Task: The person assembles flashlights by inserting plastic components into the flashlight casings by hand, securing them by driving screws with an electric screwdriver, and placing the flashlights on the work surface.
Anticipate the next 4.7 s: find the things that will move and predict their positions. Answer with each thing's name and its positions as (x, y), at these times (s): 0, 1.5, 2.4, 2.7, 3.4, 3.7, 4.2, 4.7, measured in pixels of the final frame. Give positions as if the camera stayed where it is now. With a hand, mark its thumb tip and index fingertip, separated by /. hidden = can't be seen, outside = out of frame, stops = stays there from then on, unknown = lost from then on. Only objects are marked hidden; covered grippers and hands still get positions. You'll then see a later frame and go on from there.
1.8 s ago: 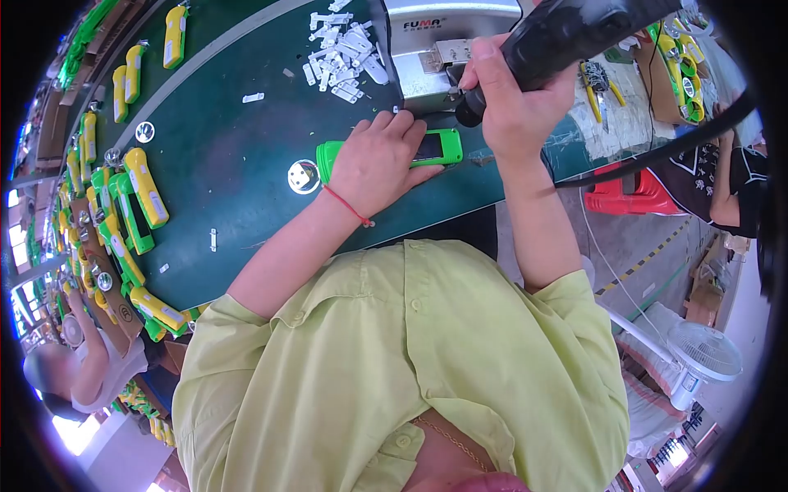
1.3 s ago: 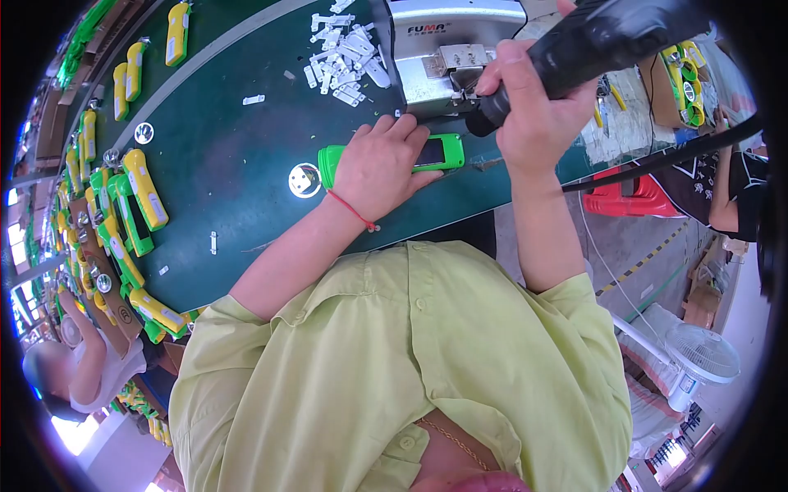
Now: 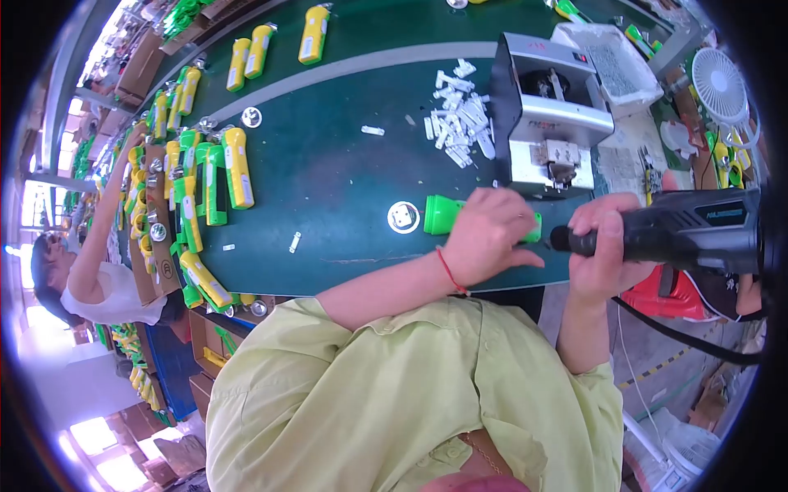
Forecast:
black electric screwdriver: (665, 234) (623, 191) (632, 163) (665, 251) (671, 268) (665, 281) (666, 281) (666, 272)
green and yellow flashlight: (480, 219) (485, 219) (496, 221) stops
left hand: (535, 256)/(531, 229) (515, 241)/(512, 207) (478, 236)/(483, 200) (481, 235)/(489, 202) (540, 266)/(534, 248) stops
right hand: (604, 211)/(661, 168) (549, 182)/(596, 158) (596, 157)/(605, 138) (604, 221)/(651, 193) (633, 248)/(673, 202) (634, 257)/(658, 227) (632, 261)/(680, 216) (622, 251)/(664, 207)

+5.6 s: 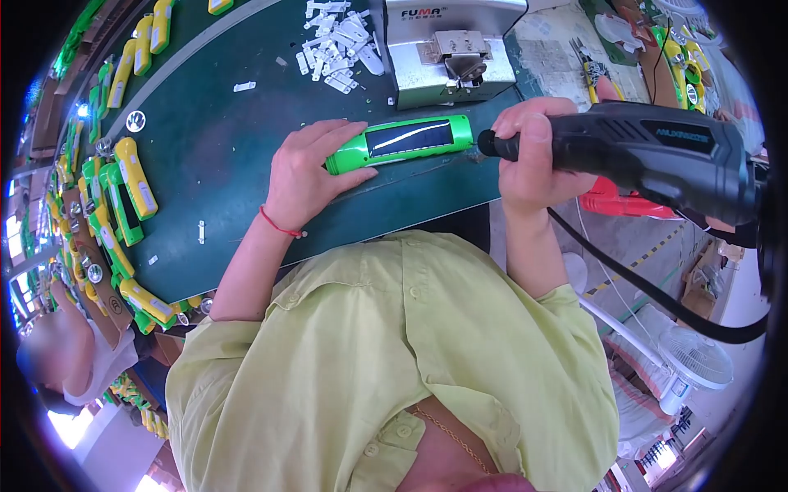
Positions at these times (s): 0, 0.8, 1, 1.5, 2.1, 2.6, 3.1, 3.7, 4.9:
black electric screwdriver: (622, 150) (595, 157) (627, 107) outside (556, 13) (525, 9) (662, 88) (584, 26) (542, 157)
green and yellow flashlight: (400, 141) (397, 143) (413, 145) (456, 143) (458, 143) (465, 140) (447, 139) (439, 131) (441, 136)
left hand: (363, 171)/(361, 125) (367, 166)/(361, 129) (380, 172)/(376, 133) (410, 181)/(401, 131) (424, 176)/(416, 132) (425, 174)/(416, 126) (402, 170)/(395, 128) (408, 162)/(401, 120) (408, 168)/(406, 128)
right hand: (532, 114)/(602, 78) (489, 127)/(567, 94) (528, 98)/(589, 51) outside (449, 47)/(490, 29) (424, 56)/(474, 26) (571, 41)/(635, 23) (502, 25)/outside (417, 136)/(459, 100)

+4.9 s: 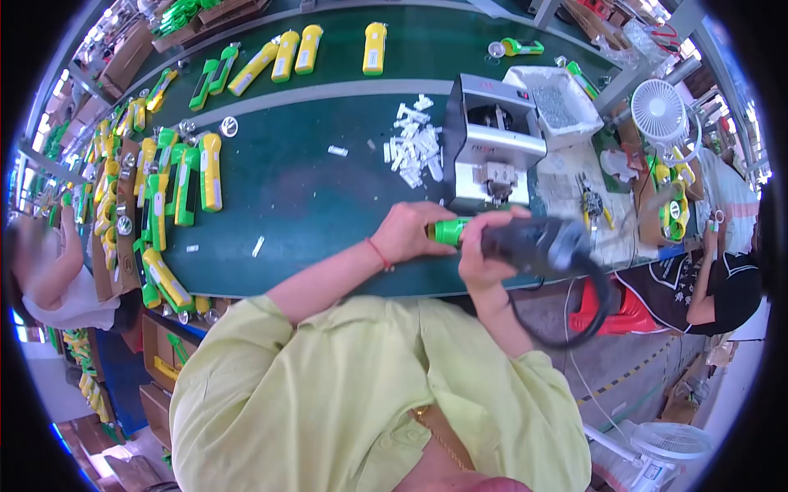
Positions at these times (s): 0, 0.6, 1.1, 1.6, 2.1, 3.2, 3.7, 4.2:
black electric screwdriver: (536, 244) (575, 218) (588, 168) (588, 139) (556, 204) (550, 215) (507, 122) (507, 122)
green and yellow flashlight: (474, 232) (448, 245) (457, 45) (470, 59) stops
green and yellow flashlight: (374, 49) (374, 49) (374, 49) (396, 37) (363, 188) (324, 222) (311, 212) (286, 219)
left hand: (446, 251)/(452, 222) (417, 260)/(425, 226) (436, 60)/(434, 41) (394, 53)/(371, 30) (354, 172)/(328, 145) (316, 204)/(280, 179) (290, 181)/(311, 166) (263, 174)/(308, 160)
right hand: (466, 225)/(496, 208) (498, 216)/(549, 180) (515, 207)/(549, 182) (525, 197)/(561, 177) (490, 226)/(525, 180) (494, 249)/(532, 198) (453, 255)/(465, 220) (335, 240)/(322, 205)

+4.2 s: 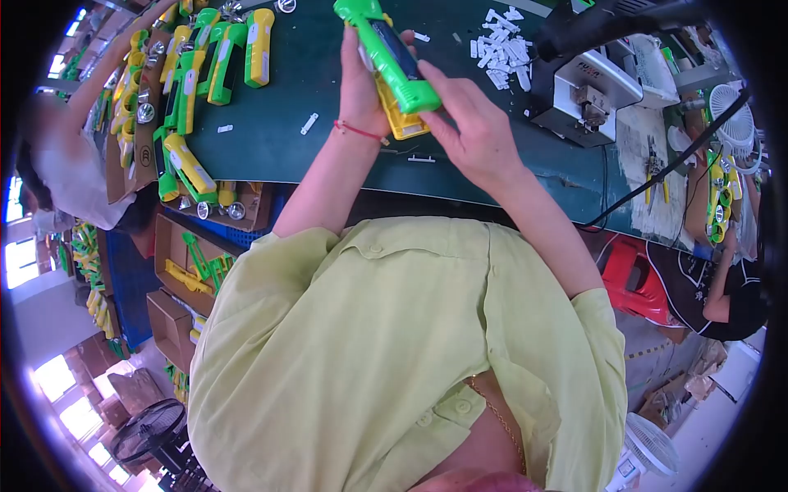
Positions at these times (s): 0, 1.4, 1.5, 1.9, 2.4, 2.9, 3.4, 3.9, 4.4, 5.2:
green and yellow flashlight: (392, 64) (382, 51) (386, 48) (391, 46) (405, 51) (411, 59) (409, 51) (407, 45) (407, 48) (416, 53)
small white plastic piece: hidden (439, 106) (428, 111) (426, 107) (419, 123) (430, 129) hidden hidden hidden hidden
left hand: (342, 32)/(398, 29) (328, 22)/(383, 19) (328, 21)/(386, 16) (331, 19)/(399, 17) (348, 14)/(416, 19) (362, 23)/(425, 32) (340, 25)/(399, 16) (334, 22)/(406, 10) (339, 20)/(396, 7) (380, 18)/(412, 9)
right hand: (427, 114)/(424, 68) (456, 99)/(452, 86) (446, 100)/(442, 92) (439, 103)/(440, 96) (429, 117)/(443, 96) (435, 109)/(438, 99) (435, 106)/(453, 72) (435, 111)/(458, 72) (434, 117)/(457, 78) (442, 124)/(463, 85)

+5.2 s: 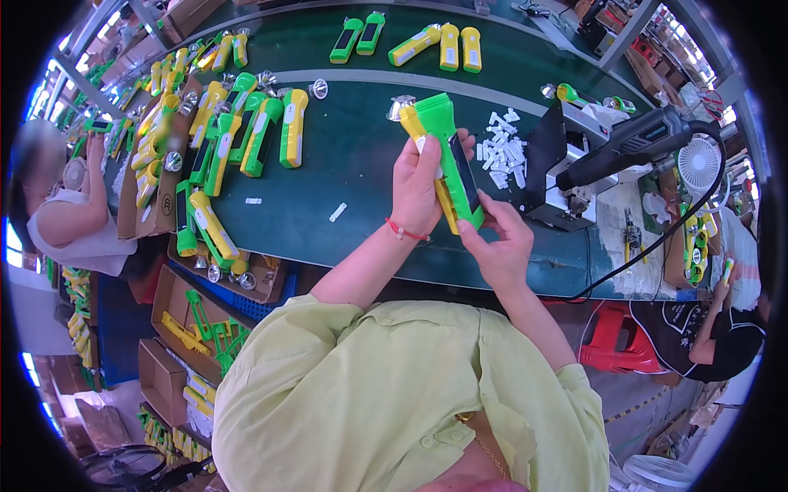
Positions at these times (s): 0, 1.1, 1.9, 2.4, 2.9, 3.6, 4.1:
green and yellow flashlight: (445, 164) (463, 185) (467, 199) (519, 235) (522, 212) hidden hidden
yellow and green flashlight: (472, 49) (472, 49) (472, 49) (472, 49) (472, 49) (494, 48) (238, 59)
pair of yellow flashlights: (432, 47) (432, 47) (432, 47) (432, 47) (444, 60) (394, 68) (126, 193)
left hand: (426, 136)/(447, 127) (443, 172)/(459, 141) (421, 170)/(437, 143) (403, 139)/(388, 147) (486, 65)/(453, 38) (378, 69)/(361, 64) (120, 209)/(110, 202)
right hand: (462, 225)/(479, 193) (471, 240)/(491, 209) (478, 243)/(494, 217) (536, 246)/(536, 243) (523, 246)/(541, 221) (477, 71)/(488, 57) (238, 68)/(238, 69)

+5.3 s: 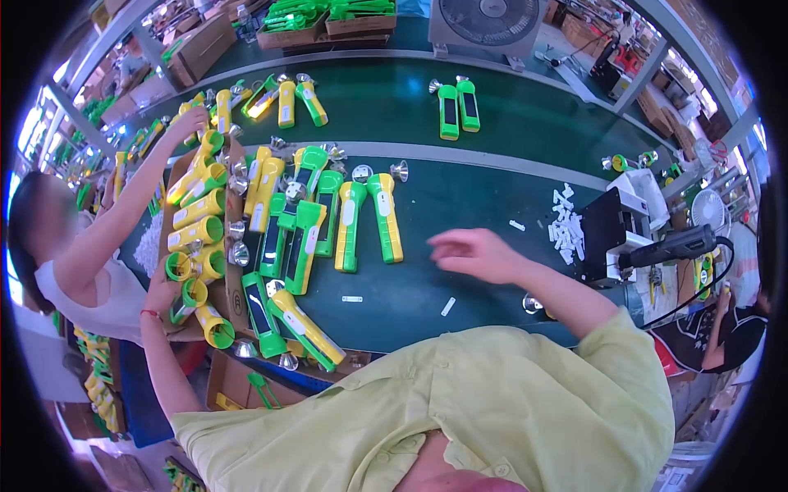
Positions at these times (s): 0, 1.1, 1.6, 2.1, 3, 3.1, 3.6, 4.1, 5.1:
black electric screwdriver: (671, 248) (671, 248) (671, 248) (671, 248) (719, 294) (717, 292) (698, 263) (677, 249) (671, 270)
pair of green flashlights: (458, 109) (423, 107) (208, 185) hidden hidden hidden hidden hidden hidden
left hand: (181, 281)/(177, 256) (414, 142)/(397, 77) (211, 207)/(208, 160) (623, 338)/(654, 277) (618, 350)/(648, 308) (623, 342)/(652, 302) (600, 329)/(611, 295) (594, 325)/(591, 305) (596, 324)/(590, 307)
right hand: (443, 265)/(432, 245) (588, 304)/(586, 292) (573, 319)/(575, 309) (647, 300)/(671, 281) (703, 305)/(702, 280) (700, 307)/(699, 283) (676, 263)/(686, 241) (656, 250)/(668, 239) (645, 274)/(657, 256)

